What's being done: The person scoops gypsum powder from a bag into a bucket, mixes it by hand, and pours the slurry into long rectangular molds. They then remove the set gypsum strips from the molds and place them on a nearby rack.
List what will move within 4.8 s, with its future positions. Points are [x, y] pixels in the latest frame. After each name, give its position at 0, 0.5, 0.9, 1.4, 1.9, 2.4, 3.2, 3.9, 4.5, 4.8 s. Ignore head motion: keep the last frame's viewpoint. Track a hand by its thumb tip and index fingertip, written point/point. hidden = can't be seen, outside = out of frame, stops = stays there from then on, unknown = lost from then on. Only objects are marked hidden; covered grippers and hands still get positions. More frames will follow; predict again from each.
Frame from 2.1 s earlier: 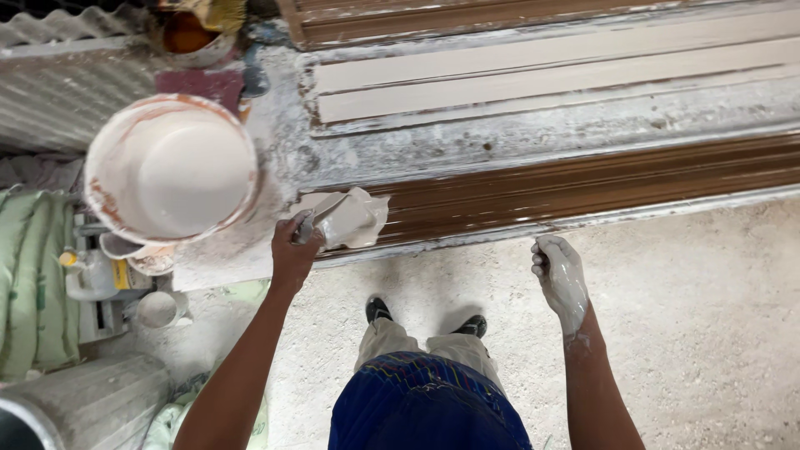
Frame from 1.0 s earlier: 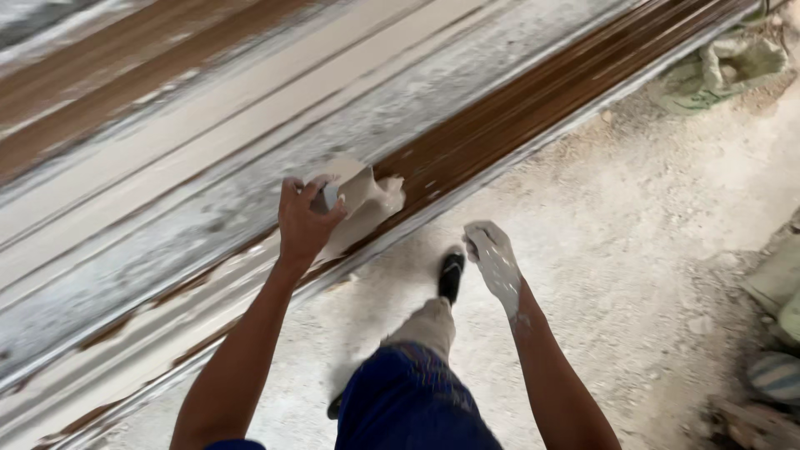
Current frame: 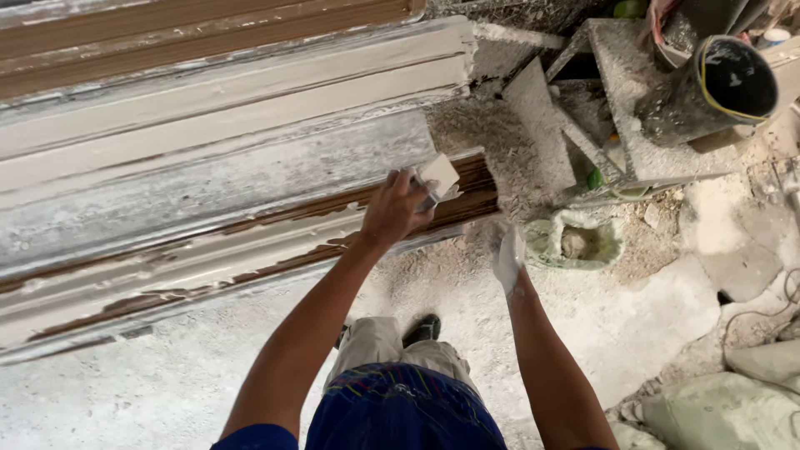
plaster-coated rectangular plastic scoop: [434, 179] [476, 176] [308, 216] [33, 332] outside outside outside outside hidden hidden
left hand: [435, 209]/[435, 181] [478, 196]/[460, 173] [336, 225]/[311, 209] [109, 327]/[79, 319] outside outside outside outside outside outside
right hand: [500, 219]/[497, 220] [506, 197]/[498, 197] [532, 181]/[526, 188] [263, 221]/[258, 226] [7, 273]/[7, 280] outside outside outside outside outside

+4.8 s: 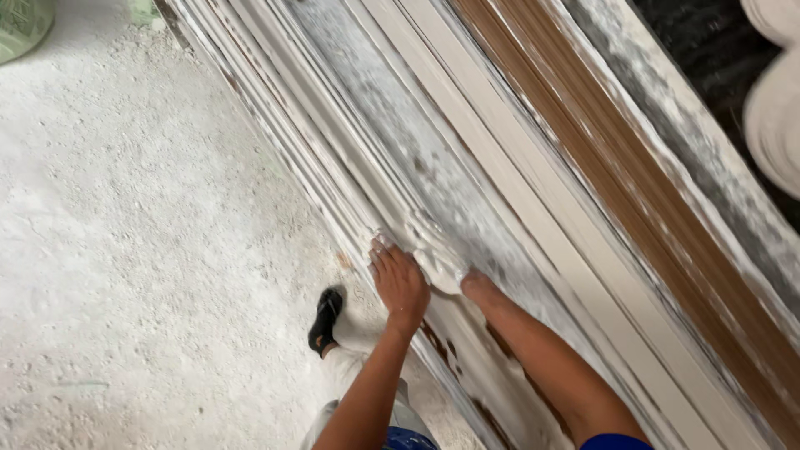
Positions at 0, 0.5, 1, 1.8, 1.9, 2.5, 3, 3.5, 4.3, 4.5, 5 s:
left hand: [409, 251]/[387, 236] [521, 419]/[499, 400] outside outside outside outside outside outside outside/[23, 88] [9, 8]/[57, 42] [33, 5]/[64, 23]
right hand: [417, 247]/[409, 220] [542, 430]/[531, 399] outside outside outside outside outside [428, 303]/[434, 272] outside outside outside

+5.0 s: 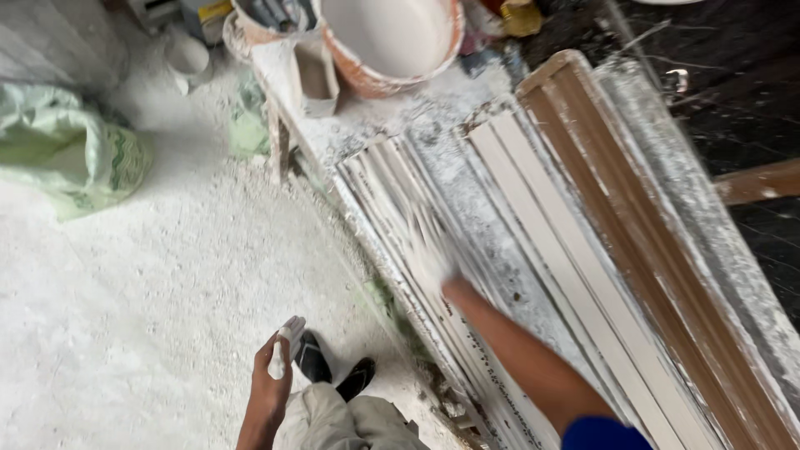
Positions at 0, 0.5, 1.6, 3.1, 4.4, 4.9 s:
plaster-coated rectangular plastic scoop: [315, 77] [315, 77] [308, 90] outside [418, 35] [374, 132]
left hand: [285, 337]/[292, 327] [337, 304]/[334, 288] [310, 120]/[298, 127] [375, 35]/[390, 11] [369, 8]/[380, 22] [328, 113]/[327, 109]
right hand: [404, 254]/[406, 234] [486, 315]/[479, 312] [419, 168]/[405, 179] [495, 309]/[476, 308] [501, 370]/[488, 370] [502, 438]/[491, 442]

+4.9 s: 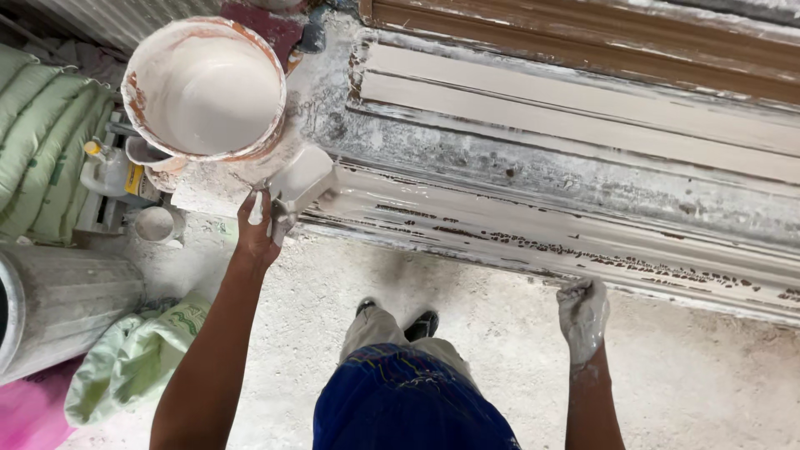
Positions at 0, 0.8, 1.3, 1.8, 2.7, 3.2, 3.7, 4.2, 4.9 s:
plaster-coated rectangular plastic scoop: [300, 179] [300, 198] [403, 205] [614, 242] outside outside outside outside outside
left hand: [263, 194]/[260, 188] [274, 204]/[271, 185] [386, 206]/[381, 184] [602, 241]/[601, 219] outside outside outside outside outside
right hand: [595, 278]/[587, 289] [580, 295]/[566, 306] [634, 343]/[620, 350] [787, 398]/[773, 401] outside outside outside outside outside

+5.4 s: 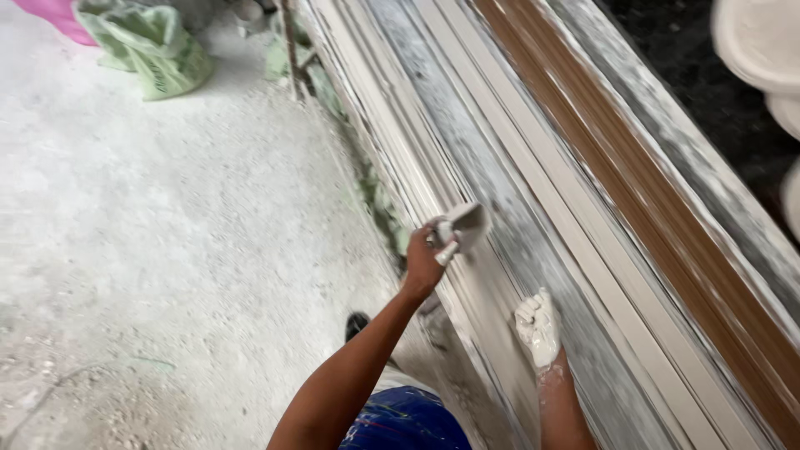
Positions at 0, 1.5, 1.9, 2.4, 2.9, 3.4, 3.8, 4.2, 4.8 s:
plaster-coated rectangular plastic scoop: [464, 228] outside outside outside outside outside outside outside outside
left hand: [454, 243]/[445, 225] outside outside outside outside outside outside outside outside
right hand: [543, 289]/[543, 307] [408, 9]/[396, 20] [419, 34]/[409, 40] [394, 36]/[387, 37] [368, 48]/[359, 49] [369, 61]/[357, 63] [362, 72]/[350, 74] [356, 81]/[343, 81] [356, 105]/[343, 105]

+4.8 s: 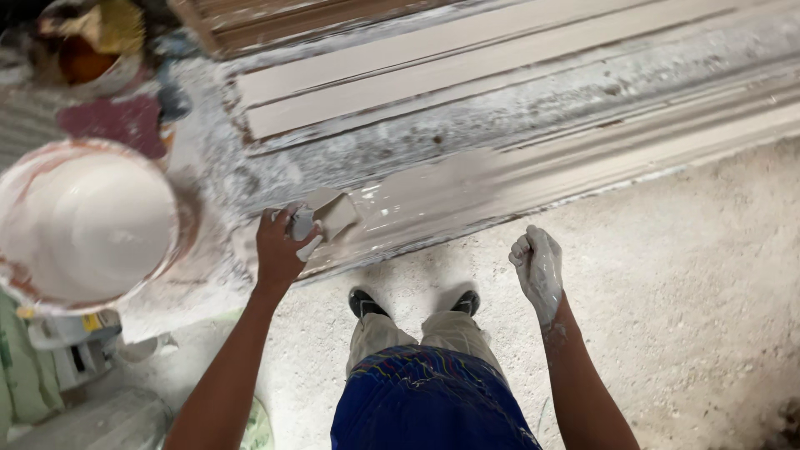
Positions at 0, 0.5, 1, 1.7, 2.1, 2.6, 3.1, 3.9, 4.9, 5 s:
plaster-coated rectangular plastic scoop: [329, 217] [545, 136] [783, 59] outside outside outside outside outside [309, 295] [257, 299]
left hand: [321, 226]/[300, 203] [528, 147]/[537, 133] [770, 74]/[780, 42] outside outside outside outside outside [334, 308]/[329, 299] [287, 307]/[283, 300]
right hand: [532, 225]/[535, 241] [713, 232]/[718, 249] outside outside outside outside outside outside/[794, 35] [389, 126]/[367, 148] [339, 141]/[319, 159]

